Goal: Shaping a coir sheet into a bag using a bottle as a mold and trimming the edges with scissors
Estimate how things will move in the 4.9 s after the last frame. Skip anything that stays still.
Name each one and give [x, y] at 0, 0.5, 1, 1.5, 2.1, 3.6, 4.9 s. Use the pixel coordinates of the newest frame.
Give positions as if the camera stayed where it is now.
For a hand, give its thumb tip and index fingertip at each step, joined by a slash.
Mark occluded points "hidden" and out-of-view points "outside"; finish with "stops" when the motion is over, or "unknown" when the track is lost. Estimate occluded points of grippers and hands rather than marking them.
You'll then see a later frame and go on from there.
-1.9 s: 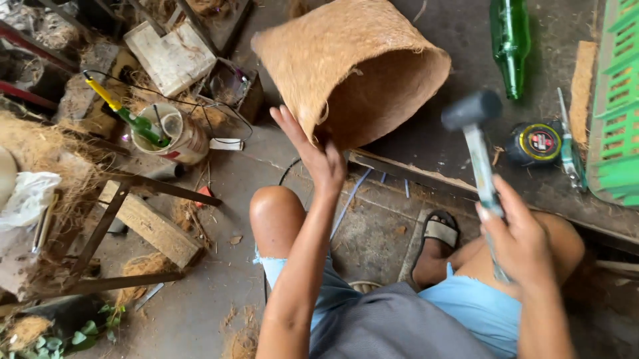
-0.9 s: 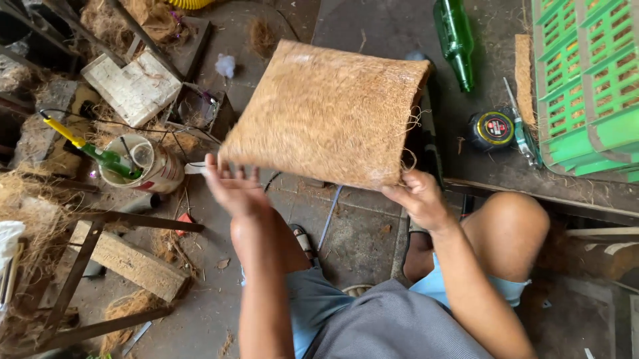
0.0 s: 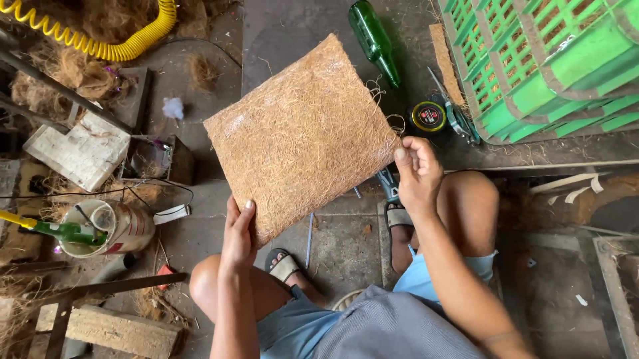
brown coir bag: [302, 138] [277, 141] [268, 140] [267, 136] [262, 132] [192, 137] [240, 120]
left hand: [246, 203]/[241, 187] [237, 215]/[219, 197] [245, 222]/[224, 202] [249, 218]/[227, 199] [255, 217]/[227, 198] [135, 250]/[134, 233] [239, 228]/[208, 206]
right hand: [396, 149]/[399, 142] [384, 133]/[389, 114] [367, 119]/[369, 115] [373, 108]/[376, 90] [360, 95]/[358, 92] [280, 118]/[285, 78] [307, 106]/[297, 85]

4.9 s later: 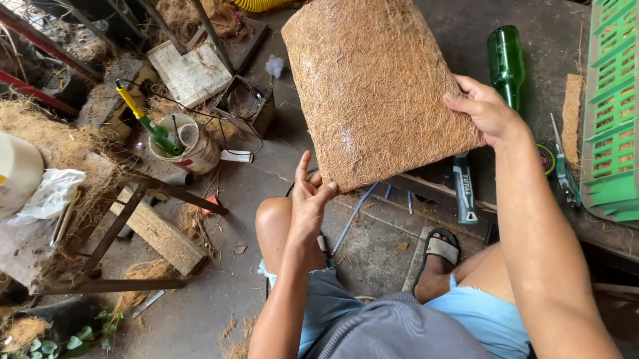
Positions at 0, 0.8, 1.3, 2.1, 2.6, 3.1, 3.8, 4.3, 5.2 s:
brown coir bag: [379, 88] [396, 105] [390, 117] [386, 121] [396, 135] [389, 161] [348, 104] [339, 98] [366, 98]
left hand: [331, 184]/[308, 153] [355, 200]/[344, 168] [337, 169]/[339, 166] [343, 182]/[333, 170] [339, 193]/[324, 162] [334, 143]/[315, 123] [263, 123]/[261, 117] [273, 131]/[263, 145] [302, 148]/[270, 151]
right hand: [449, 102]/[443, 78] [473, 142]/[487, 127] [503, 154]/[483, 136] [491, 166]/[492, 143] [468, 146]/[478, 111] [455, 159]/[461, 139] [490, 147]/[495, 116] [398, 154]/[405, 147] [423, 131]/[440, 105]

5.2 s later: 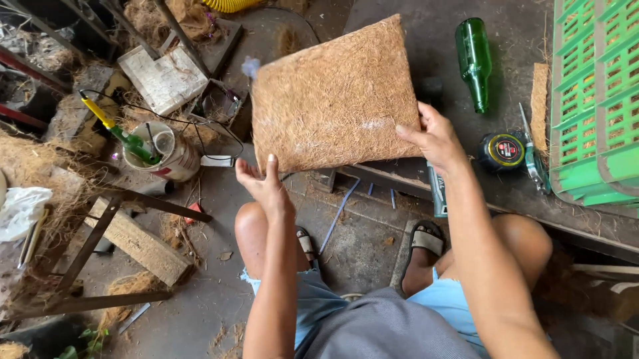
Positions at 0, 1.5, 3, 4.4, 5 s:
brown coir bag: [335, 98] [312, 88] [312, 81] [342, 80] [336, 79]
green glass bottle: [474, 62] [376, 118] [397, 112] [444, 72] [430, 106]
left hand: [275, 152]/[244, 157] [289, 146]/[275, 148] [283, 144]/[288, 145] [303, 113]/[310, 128] [307, 120]/[314, 124]
right hand: [394, 127]/[410, 100] [367, 165]/[382, 122] [399, 154]/[411, 134] [386, 121]/[403, 113] [371, 158]/[389, 142]

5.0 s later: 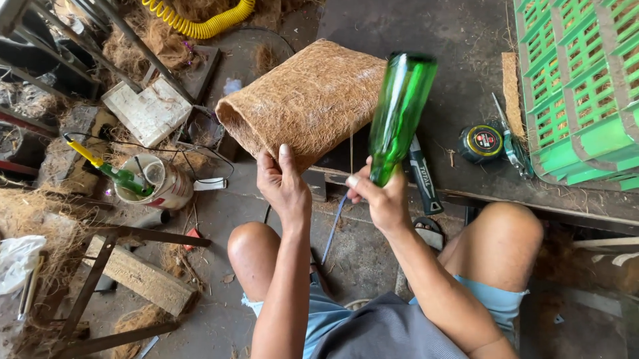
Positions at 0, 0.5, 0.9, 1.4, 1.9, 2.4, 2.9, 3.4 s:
brown coir bag: [305, 102] [314, 103] [334, 98] [331, 100] [329, 103] [319, 104] [328, 106] [325, 109]
green glass bottle: [401, 115] [429, 118] [403, 172] [409, 119] [446, 108] [432, 86] [521, 128] [442, 85]
left hand: [281, 144]/[289, 148] [285, 151]/[291, 152] [283, 146]/[288, 145] [284, 154]/[288, 146] [277, 158]/[281, 150] [277, 162]/[280, 155] [277, 161]/[279, 153] [267, 154]/[268, 145]
right hand: [351, 173]/[368, 154] [381, 176]/[393, 159] [382, 231]/[385, 229] [391, 171]/[411, 152] [390, 155]/[399, 153] [379, 135]/[396, 127] [446, 182]/[459, 169] [399, 135]/[413, 124]

